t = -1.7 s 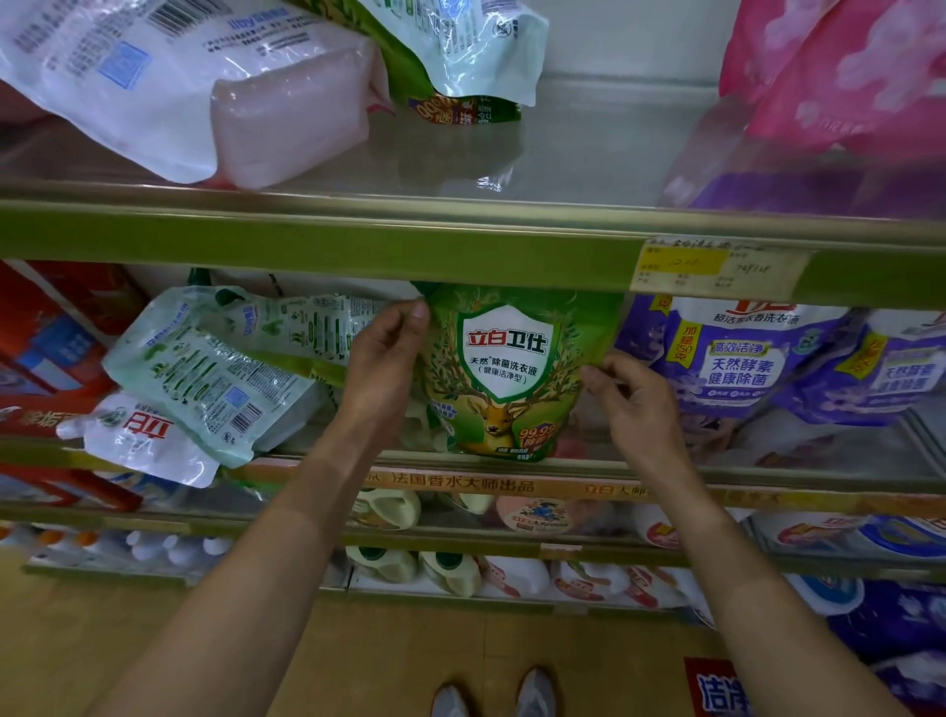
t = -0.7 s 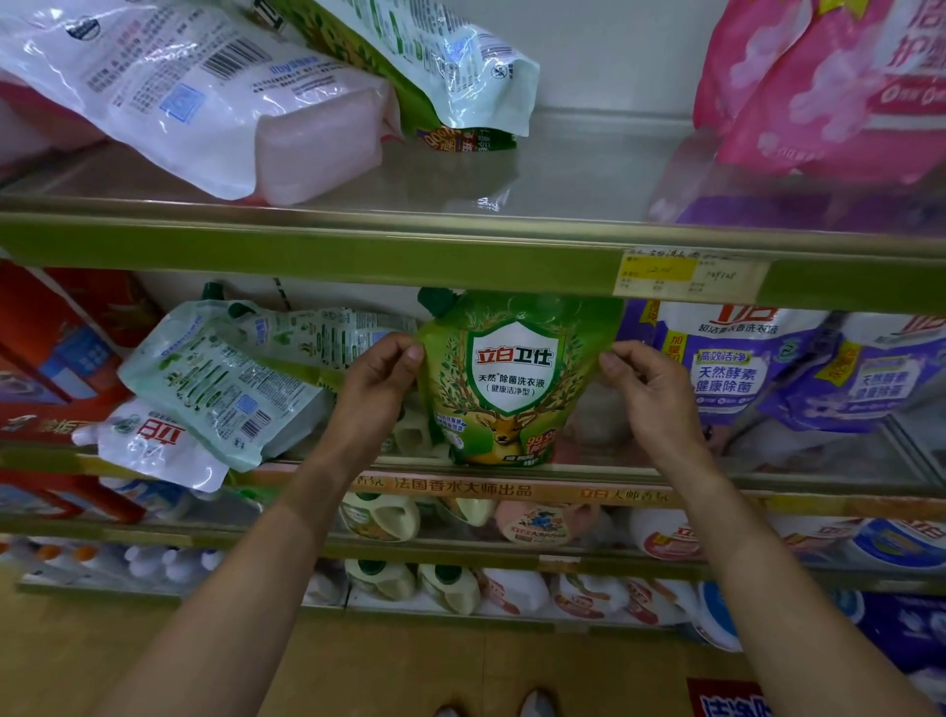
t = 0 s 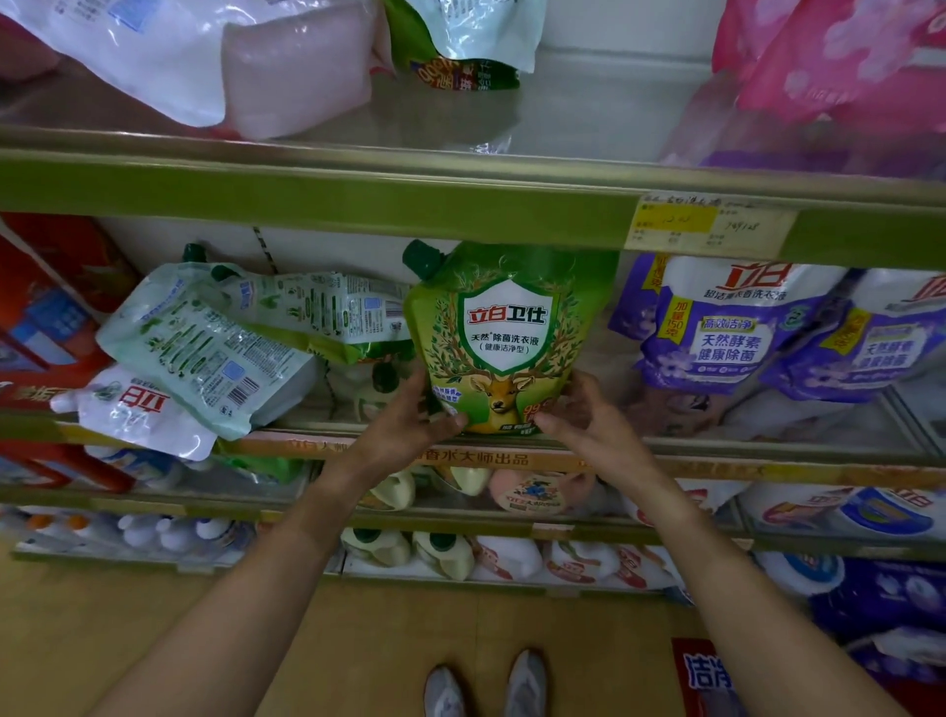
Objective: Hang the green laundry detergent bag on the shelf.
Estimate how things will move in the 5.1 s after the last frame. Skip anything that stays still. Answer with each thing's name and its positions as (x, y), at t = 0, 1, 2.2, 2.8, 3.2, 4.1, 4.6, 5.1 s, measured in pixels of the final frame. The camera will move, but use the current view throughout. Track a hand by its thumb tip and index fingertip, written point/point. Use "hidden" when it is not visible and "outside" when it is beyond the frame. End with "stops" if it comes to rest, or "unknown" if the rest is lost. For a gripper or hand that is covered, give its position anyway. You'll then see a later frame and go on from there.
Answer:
green detergent pouch with deer: (506, 337) (505, 331) (532, 278) (544, 239) (546, 234) (539, 236) (538, 234) (535, 253)
left hand: (466, 417)/(454, 369) (475, 430)/(451, 381) (501, 379)/(473, 334) (515, 327)/(482, 296) (514, 321)/(478, 293) (504, 320)/(472, 294) (510, 325)/(471, 289) (500, 328)/(465, 299)
right hand: (534, 419)/(554, 370) (524, 443)/(548, 388) (527, 389)/(562, 340) (542, 337)/(577, 309) (545, 329)/(581, 297) (539, 330)/(576, 297) (539, 331)/(576, 300) (538, 372)/(569, 323)

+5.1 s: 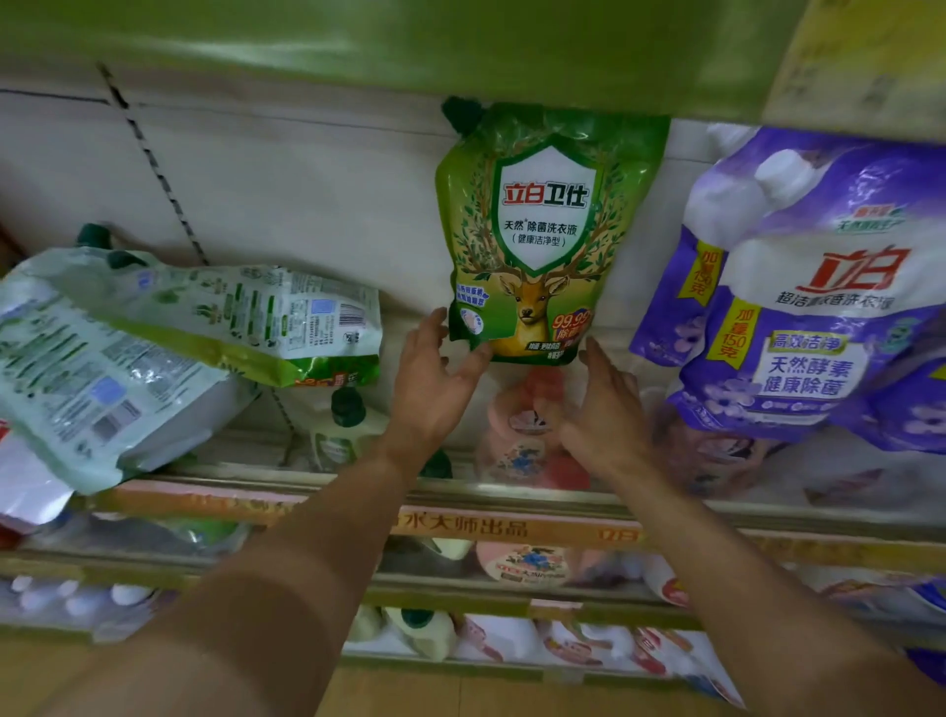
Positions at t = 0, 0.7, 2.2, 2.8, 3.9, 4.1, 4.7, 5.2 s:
green detergent pouch with deer: (251, 318) (251, 318) (295, 321) (337, 344) (416, 316) (420, 312) (425, 304) (432, 312)
left hand: (492, 342)/(447, 306) (333, 376)/(347, 393) (286, 378)/(273, 349) (340, 404)/(326, 335) (324, 329)/(368, 320) (330, 318)/(356, 316) (340, 283)/(356, 254) (359, 335)/(370, 308)
right hand: (541, 402)/(581, 341) (436, 433)/(460, 375) (316, 348)/(335, 315) (366, 375)/(377, 362) (487, 338)/(486, 356) (494, 330)/(488, 330) (513, 305)/(532, 312) (518, 340)/(533, 347)

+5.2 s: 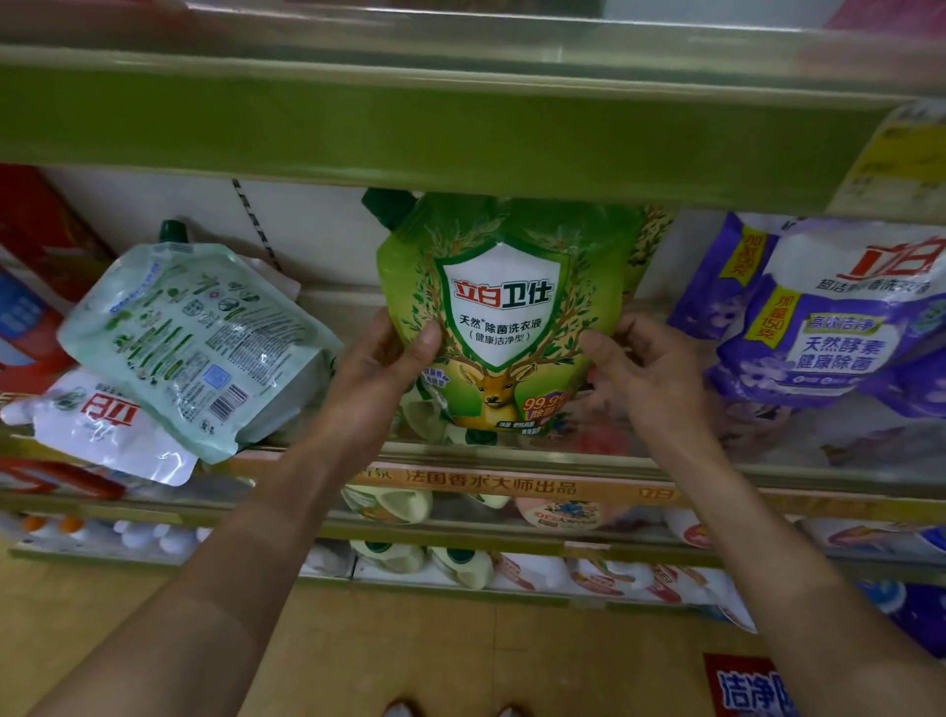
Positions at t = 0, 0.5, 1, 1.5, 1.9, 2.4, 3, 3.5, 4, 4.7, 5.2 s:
green detergent pouch with deer: (503, 313) (501, 307) (567, 277) (587, 263) (589, 269) (594, 273) (597, 296) stops
green detergent pouch with deer: (197, 344) (197, 344) (197, 344) (197, 344) (197, 344) (197, 344) (197, 344) (197, 344) (197, 344) (193, 328) (178, 323)
left hand: (436, 332)/(437, 302) (476, 428)/(446, 357) (515, 398)/(493, 341) (536, 370)/(516, 324) (542, 374)/(530, 342) (546, 374)/(519, 326) (474, 385)/(457, 353) (302, 374)/(307, 352) (102, 388)/(98, 364) (126, 391)/(123, 376) (142, 379)/(143, 347)
right hand: (576, 334)/(588, 339) (517, 439)/(550, 354) (581, 408)/(605, 363) (592, 390)/(628, 338) (596, 391)/(635, 337) (604, 389)/(641, 341) (560, 418)/(557, 405) (382, 407)/(380, 379) (209, 403)/(241, 349) (160, 394)/(199, 301) (211, 347)/(198, 296)

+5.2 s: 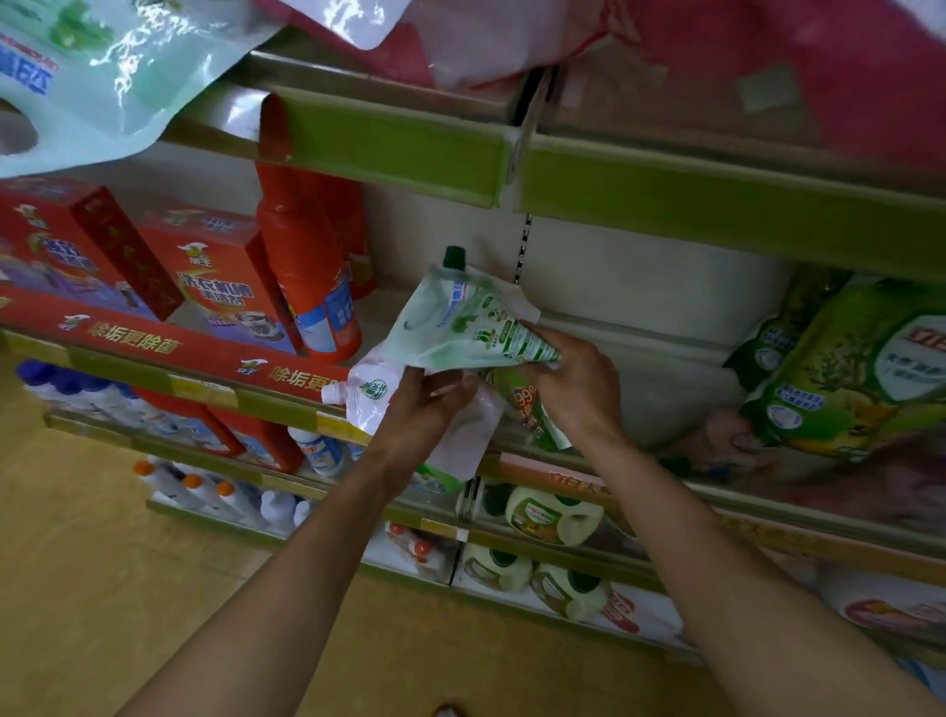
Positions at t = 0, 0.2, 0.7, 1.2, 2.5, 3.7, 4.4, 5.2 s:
green detergent pouch with deer: (480, 337) (505, 358) (596, 382) (656, 384) (679, 367) (682, 372) (685, 367) (680, 342)
left hand: (471, 384)/(459, 355) (499, 403)/(486, 358) (564, 415)/(556, 327) (645, 427)/(623, 332) (599, 323)/(610, 321) (597, 348)/(608, 334) (630, 467)/(621, 373) (627, 445)/(610, 388)
right hand: (526, 364)/(519, 318) (547, 389)/(548, 340) (632, 424)/(630, 374) (702, 424)/(708, 381) (780, 366)/(778, 386) (793, 388)/(784, 400) (655, 472)/(717, 405) (655, 458)/(686, 410)

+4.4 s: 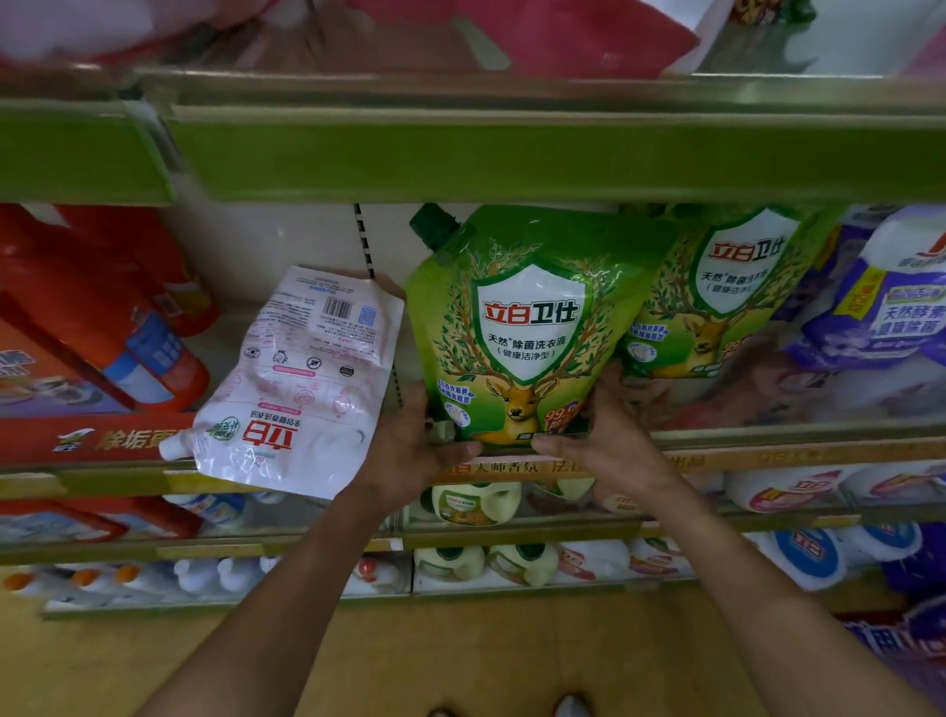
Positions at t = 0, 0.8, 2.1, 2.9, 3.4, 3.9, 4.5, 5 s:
green detergent pouch with deer: (528, 328) (525, 304) (521, 215) (529, 205) (529, 208) (529, 207) (523, 288) (523, 288)
left hand: (494, 442)/(462, 350) (498, 418)/(475, 364) (497, 335)/(455, 309) (502, 319)/(465, 291) (502, 317)/(462, 292) (501, 320)/(458, 293) (476, 306)/(457, 315) (477, 363)/(474, 344)
right hand: (525, 439)/(576, 356) (533, 422)/(555, 367) (551, 335)/(567, 313) (552, 326)/(573, 305) (551, 333)/(573, 299) (563, 341)/(563, 330) (527, 346)/(525, 346) (507, 390)/(510, 352)

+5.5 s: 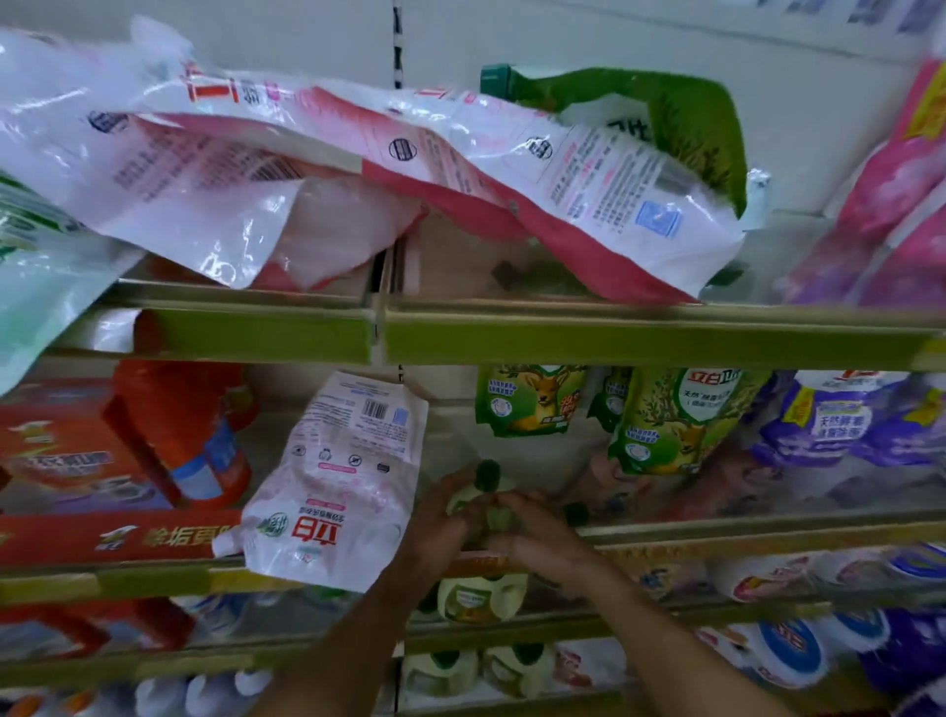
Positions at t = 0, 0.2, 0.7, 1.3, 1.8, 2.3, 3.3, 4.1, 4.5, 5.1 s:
green detergent pouch with deer: (650, 133) (650, 133) (650, 133) (650, 133) (650, 133) (650, 133) (626, 151) (583, 140) (600, 129) (739, 96)
left hand: (485, 499)/(478, 472) (473, 491)/(470, 470) (429, 483)/(419, 459) (460, 470)/(456, 436) (549, 452)/(551, 402) (760, 378)/(771, 332) (864, 196)/(759, 135) (755, 166)/(733, 135) (770, 167)/(729, 121) (829, 160)/(697, 51)
right hand: (476, 542)/(478, 508) (476, 536)/(474, 501) (450, 511)/(449, 461) (467, 494)/(463, 442) (557, 459)/(530, 436) (756, 373)/(731, 365) (751, 223)/(750, 135) (680, 195)/(681, 79) (718, 142)/(712, 68) (872, 110)/(856, 126)

